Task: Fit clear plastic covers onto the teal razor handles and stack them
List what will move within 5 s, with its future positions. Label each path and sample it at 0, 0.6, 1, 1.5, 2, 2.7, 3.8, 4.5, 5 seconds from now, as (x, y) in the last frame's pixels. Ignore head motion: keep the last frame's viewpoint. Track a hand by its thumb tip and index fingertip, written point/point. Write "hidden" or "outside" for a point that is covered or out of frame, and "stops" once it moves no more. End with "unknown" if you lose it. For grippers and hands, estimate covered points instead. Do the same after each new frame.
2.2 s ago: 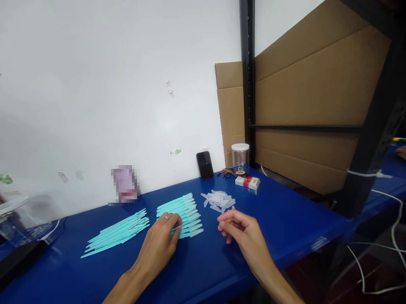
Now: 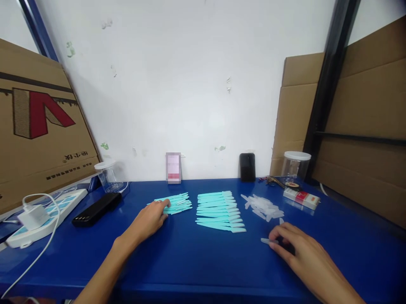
teal razor handle: hidden hidden (229, 231) (235, 241) (234, 249) (226, 236) (223, 220) (215, 219) hidden
teal razor handle: hidden hidden (226, 226) (231, 235) (232, 240) (213, 219) (188, 205) (184, 206) (200, 211)
clear plastic cover: (266, 241) (266, 236) (259, 225) (259, 228) (249, 243) (245, 239) (242, 223) (233, 221) hidden
left hand: (164, 214)/(170, 210) (167, 208)/(168, 212) (229, 235)/(217, 236) (237, 242)/(227, 241) (239, 249)/(228, 246) (216, 227)/(208, 224) (195, 207)/(190, 209) (190, 207)/(185, 209) (205, 217)/(202, 214)
right hand: (271, 241)/(270, 243) (273, 240)/(274, 246) (267, 225)/(266, 228) (265, 228)/(263, 226) (253, 241)/(253, 243) (249, 235)/(249, 241) (245, 225)/(243, 227) (240, 220)/(235, 216) (283, 224)/(277, 222)

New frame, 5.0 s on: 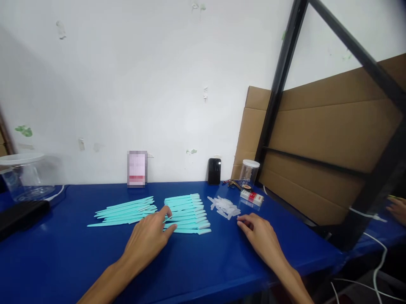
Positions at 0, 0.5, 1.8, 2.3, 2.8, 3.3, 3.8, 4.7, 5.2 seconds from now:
teal razor handle: (167, 218) (181, 218) (182, 243) (196, 253) (199, 252) (205, 259) (199, 245) (191, 226) (190, 227)
clear plastic cover: hidden (239, 224) (231, 234) (229, 238) (222, 247) (218, 254) (216, 247) (205, 225) (204, 227)
left hand: (172, 224)/(170, 220) (188, 224)/(185, 221) (180, 244)/(180, 253) (197, 250)/(199, 263) (200, 250)/(200, 265) (207, 258)/(209, 270) (191, 244)/(195, 247) (181, 227)/(184, 233) (183, 228)/(183, 232)
right hand: (241, 222)/(237, 221) (243, 224)/(239, 226) (238, 237)/(230, 233) (228, 237)/(230, 233) (223, 233)/(230, 250) (219, 239)/(225, 256) (219, 234)/(227, 256) (210, 223)/(210, 230) (212, 227)/(212, 232)

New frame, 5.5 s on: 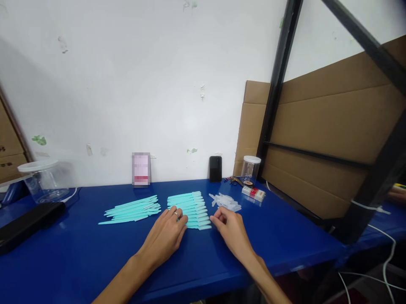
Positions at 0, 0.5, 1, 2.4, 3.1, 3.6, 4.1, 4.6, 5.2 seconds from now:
teal razor handle: hidden hidden (136, 221) (198, 240) (199, 242) (199, 246) (190, 241) (195, 233) (194, 231)
clear plastic cover: hidden (228, 212) (237, 226) (223, 230) (224, 235) (217, 244) (205, 242) (208, 232) (207, 232)
clear plastic cover: hidden hidden hidden hidden hidden hidden hidden (223, 210) (236, 227)
left hand: (184, 224)/(185, 227) (179, 219)/(180, 219) (127, 224)/(134, 222) (190, 240)/(189, 250) (191, 240)/(190, 253) (196, 246)/(196, 251) (186, 244)/(192, 241) (194, 253)/(203, 241) (193, 251)/(201, 241)
right hand: (215, 216)/(218, 224) (236, 219)/(230, 211) (238, 229)/(236, 223) (225, 228)/(220, 226) (224, 225)/(230, 241) (217, 235)/(222, 250) (224, 229)/(217, 230) (229, 223)/(222, 211) (240, 228)/(234, 223)

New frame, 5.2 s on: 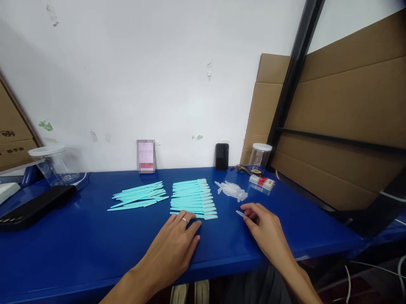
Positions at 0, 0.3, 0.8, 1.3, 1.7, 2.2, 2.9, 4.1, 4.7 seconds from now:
teal razor handle: hidden hidden (132, 209) (136, 207) (194, 230) (195, 229) (193, 231) (193, 211) (193, 213)
teal razor handle: hidden hidden hidden (142, 210) (131, 213) stops
clear plastic cover: (241, 214) (240, 213) (242, 212) (236, 214) (230, 210) (224, 220) (216, 225) (210, 212) (210, 213)
left hand: (197, 235)/(204, 226) (195, 234)/(203, 222) (128, 210)/(134, 211) (133, 208)/(134, 213) (186, 231)/(181, 243) (188, 232)/(184, 243) (188, 233)/(188, 237) (179, 210)/(182, 216) (179, 213)/(185, 215)
right hand: (245, 215)/(240, 210) (244, 216)/(239, 211) (246, 215)/(238, 207) (239, 208)/(236, 209) (237, 209)/(239, 215) (230, 216)/(232, 221) (222, 222)/(223, 226) (215, 213)/(216, 215) (216, 209)/(215, 217)

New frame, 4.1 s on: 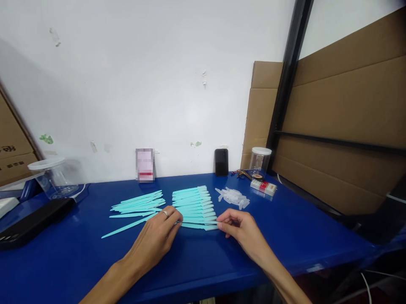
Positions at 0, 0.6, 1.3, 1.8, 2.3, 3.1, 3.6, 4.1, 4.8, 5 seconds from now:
left hand: (179, 221)/(182, 227) (179, 224)/(185, 226) (179, 228)/(184, 231) (180, 227)/(183, 232) (181, 227)/(185, 226) (180, 224)/(182, 227) (178, 224)/(180, 231) (180, 226)/(181, 233) (133, 225)/(135, 224) (133, 226)/(137, 225)
right hand: (217, 223)/(218, 225) (218, 219)/(217, 227) (215, 226)/(215, 226) (217, 225)/(216, 225) (217, 224)/(216, 224) (217, 224)/(217, 225) (253, 209)/(249, 208) (244, 215)/(238, 209) (248, 222)/(239, 217) (245, 222)/(237, 214)

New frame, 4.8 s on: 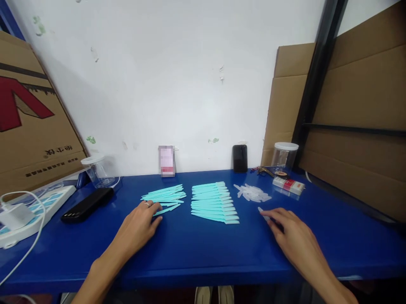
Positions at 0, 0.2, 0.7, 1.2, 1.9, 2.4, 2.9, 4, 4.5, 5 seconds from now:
teal razor handle: (159, 213) (160, 213) (175, 221) (178, 216) (231, 238) (232, 240) (234, 242) (228, 237) (217, 227) (206, 218)
clear plastic cover: (261, 211) (257, 206) (261, 211) (271, 207) (256, 225) (251, 225) (251, 222) (238, 224) (225, 211) (214, 200)
clear plastic cover: (266, 218) (266, 217) (264, 216) (258, 208) stops
left hand: (160, 212)/(162, 211) (161, 213)/(164, 213) (173, 220)/(176, 221) (184, 217)/(183, 219) (237, 239)/(232, 242) (238, 241)/(234, 245) (238, 241)/(236, 246) (233, 237)/(229, 241) unknown
right hand: (270, 219)/(260, 213) (267, 218)/(258, 209) (273, 220)/(265, 220) (275, 210)/(269, 198) (257, 214)/(255, 218) (255, 214)/(254, 219) (252, 217)/(251, 219) (246, 226)/(235, 214) (276, 207)/(266, 208) (280, 204)/(270, 207)

